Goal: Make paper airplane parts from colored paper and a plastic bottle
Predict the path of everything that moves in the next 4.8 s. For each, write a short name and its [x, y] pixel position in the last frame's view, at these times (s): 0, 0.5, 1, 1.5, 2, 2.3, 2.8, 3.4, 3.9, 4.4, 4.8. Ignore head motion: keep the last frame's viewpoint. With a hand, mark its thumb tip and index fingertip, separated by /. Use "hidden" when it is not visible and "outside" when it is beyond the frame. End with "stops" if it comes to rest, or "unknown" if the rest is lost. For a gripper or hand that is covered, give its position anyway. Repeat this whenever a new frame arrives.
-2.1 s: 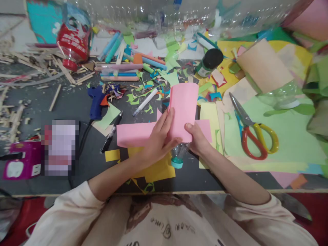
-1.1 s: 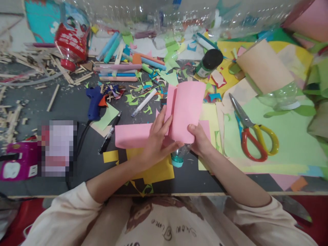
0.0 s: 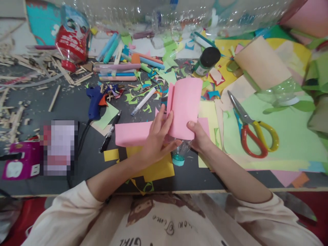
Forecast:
plastic bottle wrapped in pink paper: [184, 117] [185, 117] [186, 116] [185, 117] [187, 114] [189, 112] [189, 112] [189, 111] [188, 112] [185, 115] [183, 119]
blue hot glue gun: [96, 97] [96, 97] [96, 97] [96, 97] [97, 90] [114, 90] [136, 108] [142, 112] [141, 111] [132, 102] [122, 94]
left hand: [181, 148]/[174, 112] [183, 148]/[176, 112] [180, 145]/[176, 112] [111, 93]/[98, 94] [106, 103]/[90, 93] [122, 108]/[110, 95] [132, 118]/[130, 104] [135, 119]/[132, 112] [134, 118]/[130, 114] [129, 113]/[126, 104] [122, 107]/[119, 95]
right hand: [186, 121]/[172, 112] [187, 120]/[173, 110] [187, 121]/[172, 112] [188, 119]/[178, 117] [186, 119]/[178, 115] [188, 115]/[179, 112] [188, 115]/[178, 112] [188, 114]/[178, 112] [187, 115]/[178, 114] [184, 119]/[176, 117] [181, 125]/[175, 119]

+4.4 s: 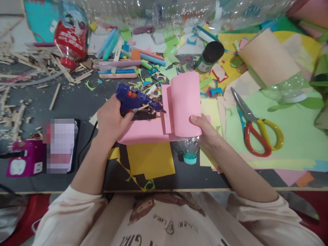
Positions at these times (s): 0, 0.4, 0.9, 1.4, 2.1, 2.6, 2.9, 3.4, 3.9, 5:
plastic bottle wrapped in pink paper: [186, 113] [184, 117] [183, 118] [189, 110] [189, 111] [186, 113] [184, 116] [182, 120] [184, 117] [188, 110]
blue hot glue gun: [132, 100] [122, 91] [112, 86] [135, 104] [136, 103] [130, 97] [121, 91] [111, 85] [92, 92] [92, 96]
left hand: [129, 110]/[126, 102] [122, 105]/[118, 92] [119, 100]/[111, 89] [134, 115]/[131, 104] [132, 113]/[128, 106] [129, 111]/[123, 105] [123, 106]/[119, 102] [117, 103]/[110, 98] [104, 105]/[87, 98] [155, 116]/[164, 106]
right hand: [186, 117]/[177, 115] [183, 123]/[176, 117] [183, 124]/[173, 118] [190, 111]/[178, 110] [190, 113]/[180, 113] [186, 119]/[177, 115] [184, 124]/[175, 116] [184, 128]/[175, 119] [186, 123]/[176, 114] [189, 114]/[174, 111]

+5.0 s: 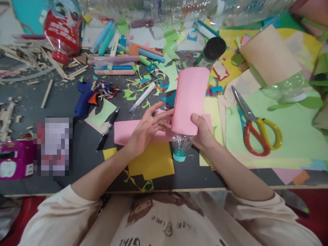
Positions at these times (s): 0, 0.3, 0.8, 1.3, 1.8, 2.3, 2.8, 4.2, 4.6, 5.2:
plastic bottle wrapped in pink paper: [189, 109] [189, 110] [191, 108] [191, 108] [190, 109] [188, 113] [180, 119] [176, 130] [175, 129] [177, 124]
left hand: [154, 115]/[163, 105] [155, 127]/[164, 108] [160, 123]/[164, 116] [167, 136]/[179, 125] [167, 137]/[179, 120] [161, 138]/[172, 115] [160, 141]/[174, 125] [144, 124]/[152, 96] [150, 124]/[157, 100] [164, 137]/[173, 120]
right hand: [190, 113]/[173, 110] [191, 112]/[174, 112] [199, 106]/[178, 111] [199, 107]/[176, 111] [194, 111]/[175, 113] [194, 116]/[173, 115] [187, 119]/[169, 116] [180, 126]/[169, 126] [178, 128]/[168, 126] [182, 118]/[167, 118]

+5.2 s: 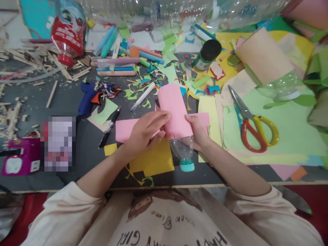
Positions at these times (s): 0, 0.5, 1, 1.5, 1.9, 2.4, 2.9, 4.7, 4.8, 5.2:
plastic bottle wrapped in pink paper: [176, 122] [179, 119] [177, 125] [182, 116] [186, 111] [196, 101] [186, 82] stops
pink paper strip: [127, 129] [127, 129] [127, 129] [127, 129] [127, 129] [127, 129] [166, 127] [155, 125] [159, 122] [165, 139]
left hand: [163, 133]/[172, 117] [164, 150]/[180, 133] [152, 117]/[161, 100] [165, 128]/[174, 110] [170, 140]/[183, 128] [164, 129]/[161, 116] [165, 131]/[155, 121] [127, 111]/[146, 99] [146, 117]/[155, 107] [165, 128]/[168, 112]
right hand: [181, 115]/[166, 116] [186, 110]/[168, 114] [182, 116]/[166, 123] [188, 107]/[171, 112] [193, 101]/[174, 110] [209, 89]/[186, 97] [199, 97]/[191, 94] [172, 132]/[174, 139] [172, 129]/[175, 134] [175, 121]/[179, 126]

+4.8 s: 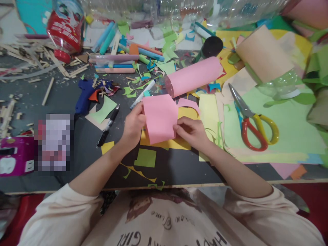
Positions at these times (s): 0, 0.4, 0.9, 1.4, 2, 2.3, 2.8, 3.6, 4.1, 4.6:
pink paper strip: [160, 119] [165, 136] [166, 137] [166, 139] [167, 138] [166, 138] [166, 138] [163, 142] [176, 113] [177, 102]
left hand: [146, 114]/[154, 104] [165, 126]/[168, 110] [167, 129]/[165, 112] [162, 120]/[161, 113] [161, 118]/[165, 114] [161, 117]/[165, 114] [160, 117]/[165, 116] [164, 126]/[169, 116] [160, 119]/[156, 104] [153, 112]/[145, 95]
right hand: [172, 127]/[175, 133] [175, 118]/[179, 124] [173, 120]/[179, 124] [173, 118]/[175, 115] [173, 118]/[177, 119] [173, 118]/[176, 118] [173, 118]/[177, 119] [176, 123]/[178, 129] [200, 100]/[199, 109] [204, 99]/[204, 109]

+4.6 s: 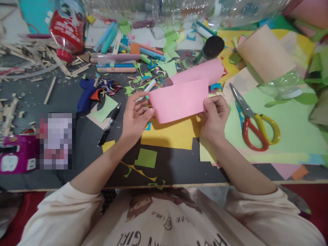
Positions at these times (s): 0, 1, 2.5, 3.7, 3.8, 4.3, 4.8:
pink paper strip: [179, 100] [177, 100] [180, 98] [179, 102] [170, 118] [171, 125] [169, 123]
left hand: [154, 111]/[147, 94] [150, 105]/[152, 105] [157, 118]/[152, 91] [153, 113]/[138, 80] [134, 106]/[128, 81] [179, 153]/[190, 140] [182, 160]/[191, 143]
right hand: [205, 98]/[205, 108] [203, 99]/[202, 107] [206, 98]/[200, 99] [205, 95]/[203, 103] [193, 101]/[195, 108] [172, 109]/[177, 114] [170, 108]/[172, 113]

